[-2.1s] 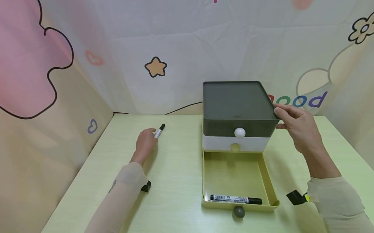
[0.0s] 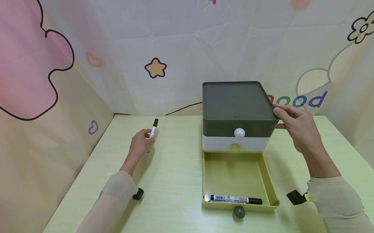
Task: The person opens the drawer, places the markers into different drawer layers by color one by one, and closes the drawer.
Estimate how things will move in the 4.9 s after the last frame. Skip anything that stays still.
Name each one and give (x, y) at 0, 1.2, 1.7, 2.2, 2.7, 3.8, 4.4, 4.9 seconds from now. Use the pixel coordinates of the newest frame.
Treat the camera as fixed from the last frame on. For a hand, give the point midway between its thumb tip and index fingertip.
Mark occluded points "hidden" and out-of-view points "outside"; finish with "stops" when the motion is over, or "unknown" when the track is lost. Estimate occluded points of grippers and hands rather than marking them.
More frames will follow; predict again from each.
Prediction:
white marker with black cap: (153, 132) (157, 128) (166, 123) (182, 124) (197, 128) (231, 151) (236, 163) (238, 173)
left hand: (156, 133) (161, 129) (169, 126) (184, 129) (197, 132) (225, 153) (230, 163) (232, 171)

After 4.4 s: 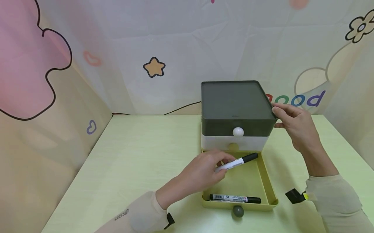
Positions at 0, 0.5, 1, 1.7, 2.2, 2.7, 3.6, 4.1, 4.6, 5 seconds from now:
white marker with black cap: (235, 162) (237, 172) (238, 178) (239, 182) (237, 187) (236, 181) (235, 189) stops
left hand: (229, 163) (230, 170) (232, 175) (234, 177) (234, 178) (235, 179) (234, 193) (236, 203) (239, 205) (240, 204)

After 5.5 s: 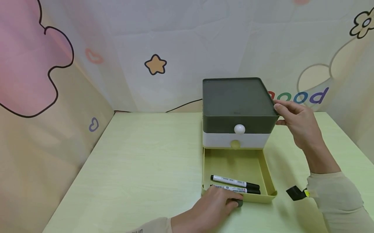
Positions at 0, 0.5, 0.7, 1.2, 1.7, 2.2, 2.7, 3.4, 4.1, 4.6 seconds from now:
yellow drawer with dark knob: (237, 174) (237, 168) (237, 166) (236, 162) (235, 159) (234, 157) (234, 156) stops
left hand: (240, 196) (239, 184) (239, 181) (238, 171) (236, 166) (235, 161) (234, 158) (233, 153) stops

